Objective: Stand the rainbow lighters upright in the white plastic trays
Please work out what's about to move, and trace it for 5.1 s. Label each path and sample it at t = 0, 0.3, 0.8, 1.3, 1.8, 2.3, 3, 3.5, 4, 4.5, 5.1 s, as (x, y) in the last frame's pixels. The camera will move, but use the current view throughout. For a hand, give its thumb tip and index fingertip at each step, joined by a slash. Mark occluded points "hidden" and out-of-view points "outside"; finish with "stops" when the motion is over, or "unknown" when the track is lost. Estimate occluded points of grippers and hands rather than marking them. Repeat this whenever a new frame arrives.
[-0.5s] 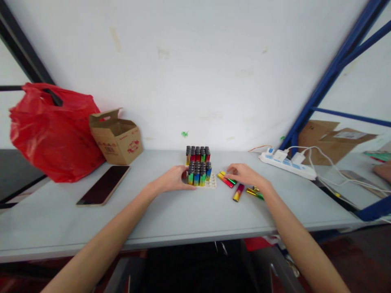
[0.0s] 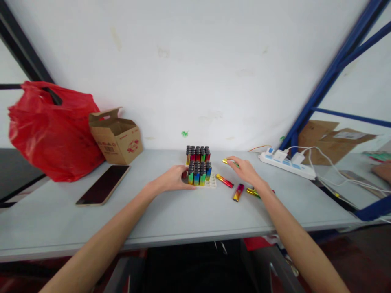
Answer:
green and yellow lighter: (230, 163) (229, 164) (227, 167) (222, 166) (214, 176) (211, 178) (211, 178) (211, 178) (211, 178) (211, 178) hidden
purple and gold lighter: (238, 192) (238, 192) (238, 192) (238, 192) (238, 192) (238, 192) (235, 190) (245, 156) (225, 167) (223, 165) (214, 180)
right hand: (227, 163)/(225, 162) (225, 157)/(227, 165) (217, 163)/(227, 174) (216, 164)/(219, 173) (209, 175)/(216, 181) (208, 179)/(220, 183) (237, 194)/(235, 192) (245, 149)/(242, 152) (215, 163)/(224, 175) (218, 163)/(219, 172) (208, 182)/(214, 185)

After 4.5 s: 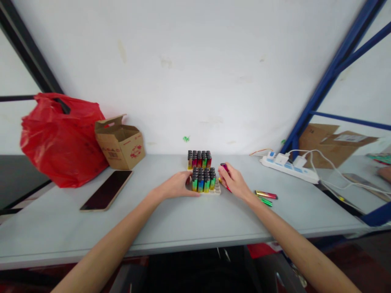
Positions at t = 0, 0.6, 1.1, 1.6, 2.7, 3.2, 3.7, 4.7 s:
purple and gold lighter: (225, 170) (216, 184) (210, 187) stops
red and yellow lighter: (224, 184) (224, 184) (224, 184) (227, 170) (229, 165) (224, 168) (218, 177) (215, 178)
red and gold lighter: (266, 195) (266, 195) (266, 195) (266, 195) (266, 195) (266, 195) (266, 195) (245, 166)
right hand: (220, 168)/(221, 176) (210, 187)/(216, 190) (230, 186)/(231, 183) (225, 167)/(225, 169) (219, 164)/(224, 175) (219, 166)/(219, 174) (213, 178)/(217, 182) (245, 165)/(244, 163)

